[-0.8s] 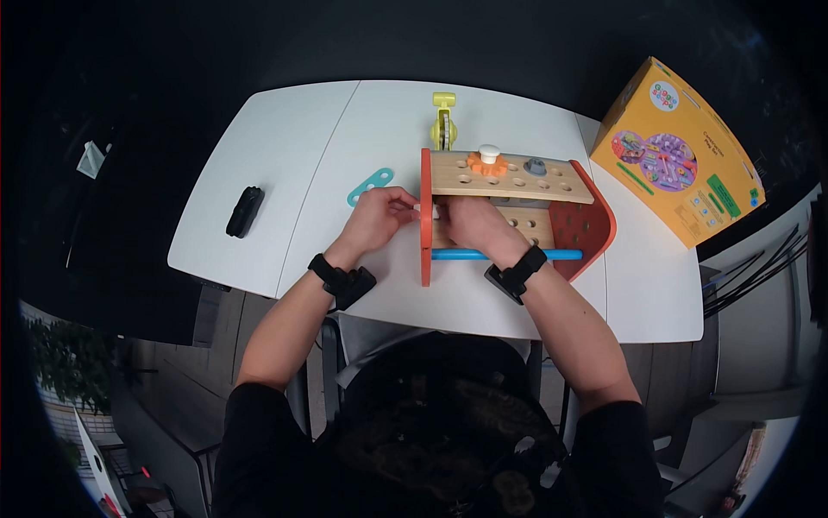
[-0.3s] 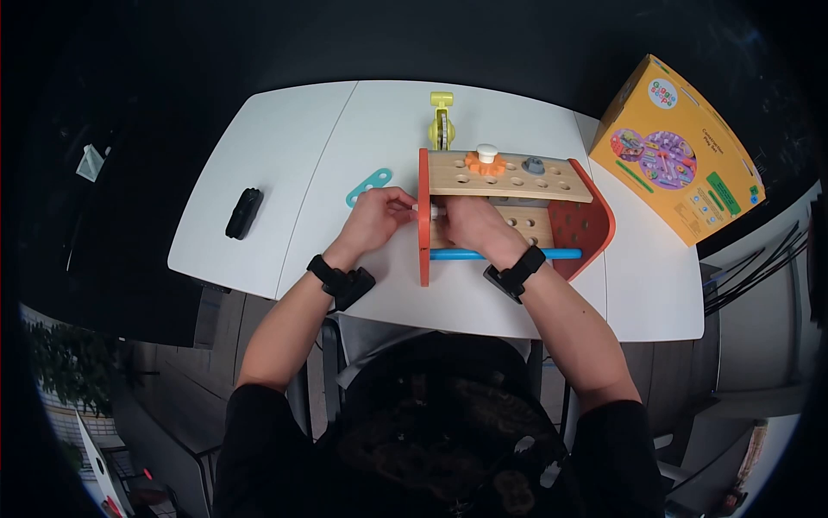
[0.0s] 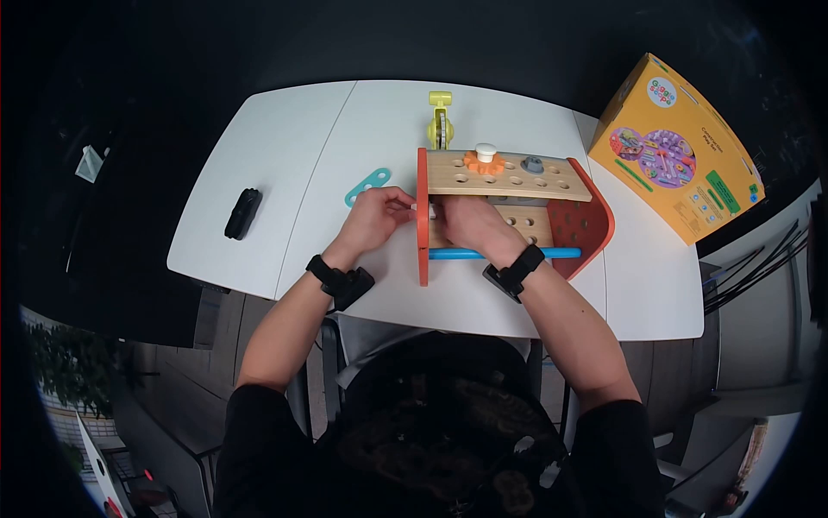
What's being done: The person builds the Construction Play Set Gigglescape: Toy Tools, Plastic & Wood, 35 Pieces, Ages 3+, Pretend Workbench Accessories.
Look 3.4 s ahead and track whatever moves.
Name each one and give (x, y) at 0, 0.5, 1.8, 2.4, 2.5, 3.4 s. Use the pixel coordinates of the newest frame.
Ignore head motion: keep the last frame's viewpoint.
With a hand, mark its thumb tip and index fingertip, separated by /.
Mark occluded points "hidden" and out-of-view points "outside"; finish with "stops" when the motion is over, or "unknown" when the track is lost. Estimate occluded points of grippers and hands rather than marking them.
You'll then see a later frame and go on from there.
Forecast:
wooden toy workbench with red sides: (505, 210) (505, 210) (505, 210) (505, 210) (505, 208) (508, 178)
left hand: (411, 210)/(412, 204) (412, 210)/(413, 203) (410, 211)/(413, 204) (418, 157)/(424, 179) (421, 155)/(431, 177) (432, 206)/(424, 147)
right hand: (444, 213)/(438, 201) (443, 217)/(435, 198) (446, 205)/(451, 196) (604, 167)/(584, 186) (594, 166)/(570, 181) (576, 226)/(581, 177)

